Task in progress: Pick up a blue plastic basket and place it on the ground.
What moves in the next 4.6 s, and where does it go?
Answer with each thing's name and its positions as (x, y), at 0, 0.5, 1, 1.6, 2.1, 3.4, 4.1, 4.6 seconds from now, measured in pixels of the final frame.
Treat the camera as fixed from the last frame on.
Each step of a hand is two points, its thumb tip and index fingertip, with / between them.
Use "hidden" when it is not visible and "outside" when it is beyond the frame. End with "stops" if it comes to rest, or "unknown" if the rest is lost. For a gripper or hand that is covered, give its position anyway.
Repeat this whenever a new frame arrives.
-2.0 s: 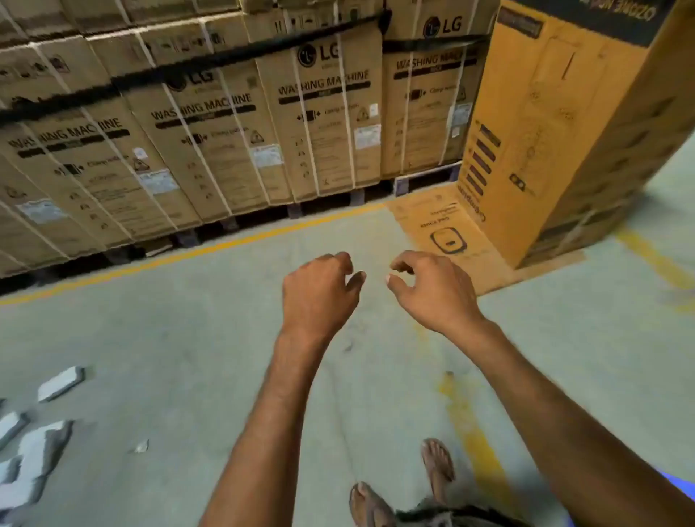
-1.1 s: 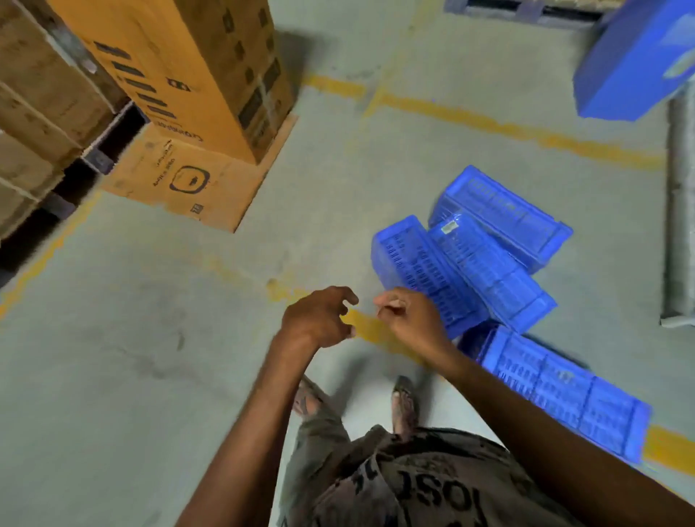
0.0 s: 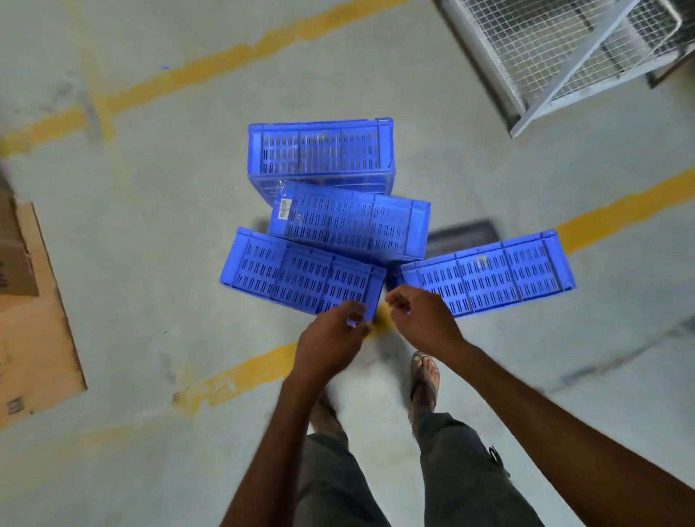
blue slotted plastic basket: (302, 276) (302, 276) (298, 279) (292, 314) (278, 358) outside outside outside
left hand: (372, 320)/(369, 309) (354, 286)/(352, 289) (310, 281)/(307, 248) (296, 309)/(291, 298) (288, 361)/(271, 357) outside outside outside
right hand: (392, 307)/(388, 302) (383, 288)/(382, 279) (341, 277)/(350, 253) (336, 322)/(330, 308) (308, 352)/(307, 342) outside outside outside

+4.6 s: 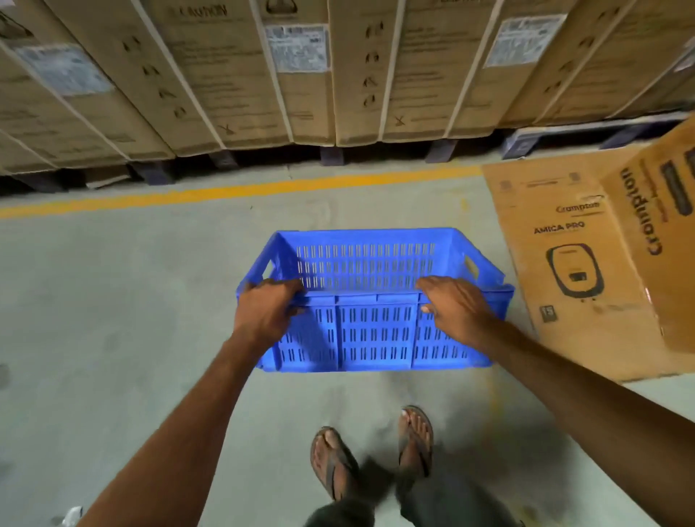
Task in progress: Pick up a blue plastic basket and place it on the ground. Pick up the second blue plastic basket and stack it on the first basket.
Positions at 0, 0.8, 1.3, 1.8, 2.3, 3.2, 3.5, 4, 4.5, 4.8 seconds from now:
blue slotted plastic basket: (372, 301) (364, 199) (360, 197) stops
left hand: (304, 306)/(299, 292) (319, 250)/(319, 246) (324, 252)/(322, 246) (332, 250)/(327, 245) (346, 279)/(340, 255) unknown
right hand: (428, 305)/(425, 290) (401, 246)/(392, 239) (404, 252)/(394, 241) (403, 251)/(394, 241) (402, 272)/(398, 256) outside unknown

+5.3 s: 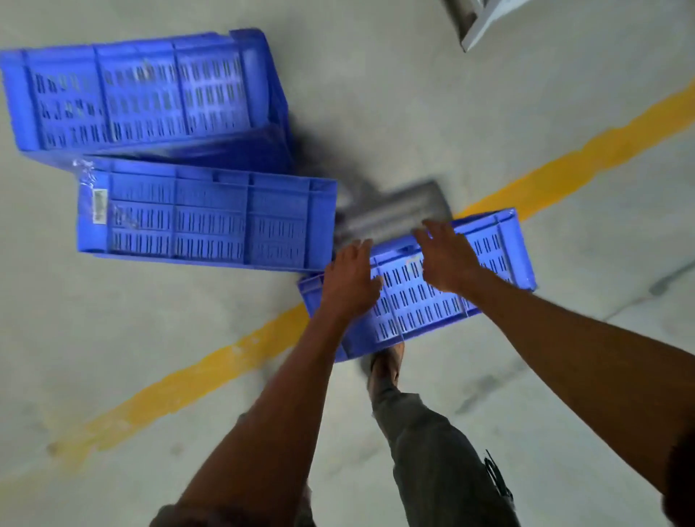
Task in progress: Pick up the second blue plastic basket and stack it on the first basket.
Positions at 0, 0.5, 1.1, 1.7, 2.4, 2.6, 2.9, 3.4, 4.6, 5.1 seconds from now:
blue plastic basket with broken handle: (418, 285) (422, 309) outside hidden outside outside outside outside outside outside
left hand: (378, 279)/(363, 245) (383, 339)/(371, 326) outside unknown
right hand: (424, 268)/(416, 234) (427, 324)/(426, 307) outside unknown

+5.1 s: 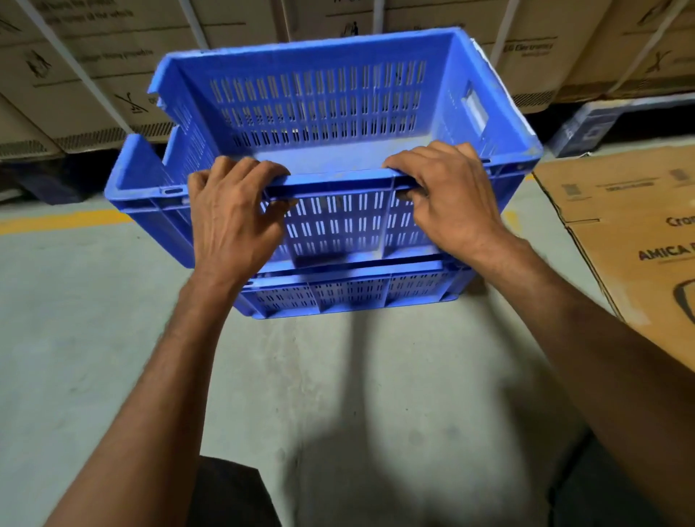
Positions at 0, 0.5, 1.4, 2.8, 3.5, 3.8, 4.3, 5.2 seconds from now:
blue plastic basket with broken handle: (326, 152) (345, 160) (345, 170) (344, 176) (341, 174) (339, 165) (350, 168) (352, 166)
left hand: (287, 195)/(278, 174) (303, 219)/(295, 198) (305, 218)/(291, 197) (323, 272)/(332, 288) (327, 272)/(321, 278) (329, 263)/(322, 268) (287, 261)/(297, 282) (278, 266)/(268, 269)
right hand: (412, 194)/(389, 167) (424, 213)/(407, 190) (391, 219)/(393, 188) (426, 269)/(418, 281) (428, 260)/(422, 269) (425, 251)/(422, 259) (405, 251)/(398, 265) (356, 255)/(355, 261)

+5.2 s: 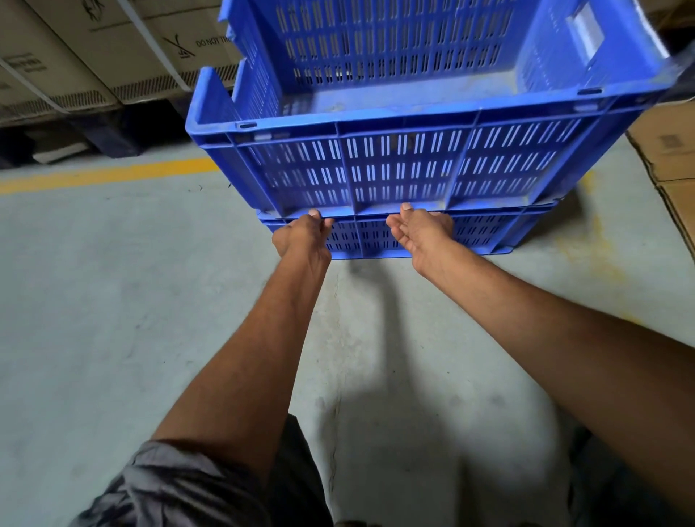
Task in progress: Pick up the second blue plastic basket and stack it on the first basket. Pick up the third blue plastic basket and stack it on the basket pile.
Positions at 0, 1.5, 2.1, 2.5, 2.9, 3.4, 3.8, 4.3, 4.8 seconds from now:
blue plastic basket with broken handle: (407, 107) (390, 104) (394, 103) (396, 103) (395, 103) (395, 87) stops
left hand: (323, 216)/(312, 219) (430, 210)/(412, 213) (392, 205)/(387, 217) (395, 205)/(385, 218) (392, 210)/(391, 218) (394, 218)/(394, 220) (367, 257)/(371, 229) unknown
right hand: (405, 208)/(404, 214) (543, 209)/(533, 206) (464, 206)/(457, 213) (465, 210)/(459, 212) (468, 205)/(463, 210) (461, 222)/(452, 218) (481, 192)/(481, 186) unknown

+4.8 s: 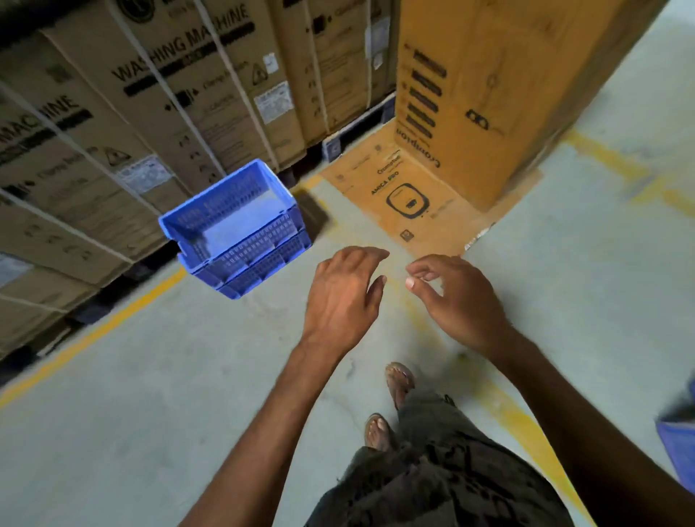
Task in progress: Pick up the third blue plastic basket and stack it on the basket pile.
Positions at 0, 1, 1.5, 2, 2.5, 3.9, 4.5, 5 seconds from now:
blue plastic basket with tape and label: hidden outside outside outside outside outside (408, 407) (319, 311)
left hand: (382, 277)/(387, 254) outside outside outside outside outside outside (321, 371)/(293, 356)
right hand: (410, 278)/(409, 270) outside outside outside outside outside (557, 481)/(532, 479) (379, 307)/(363, 294)

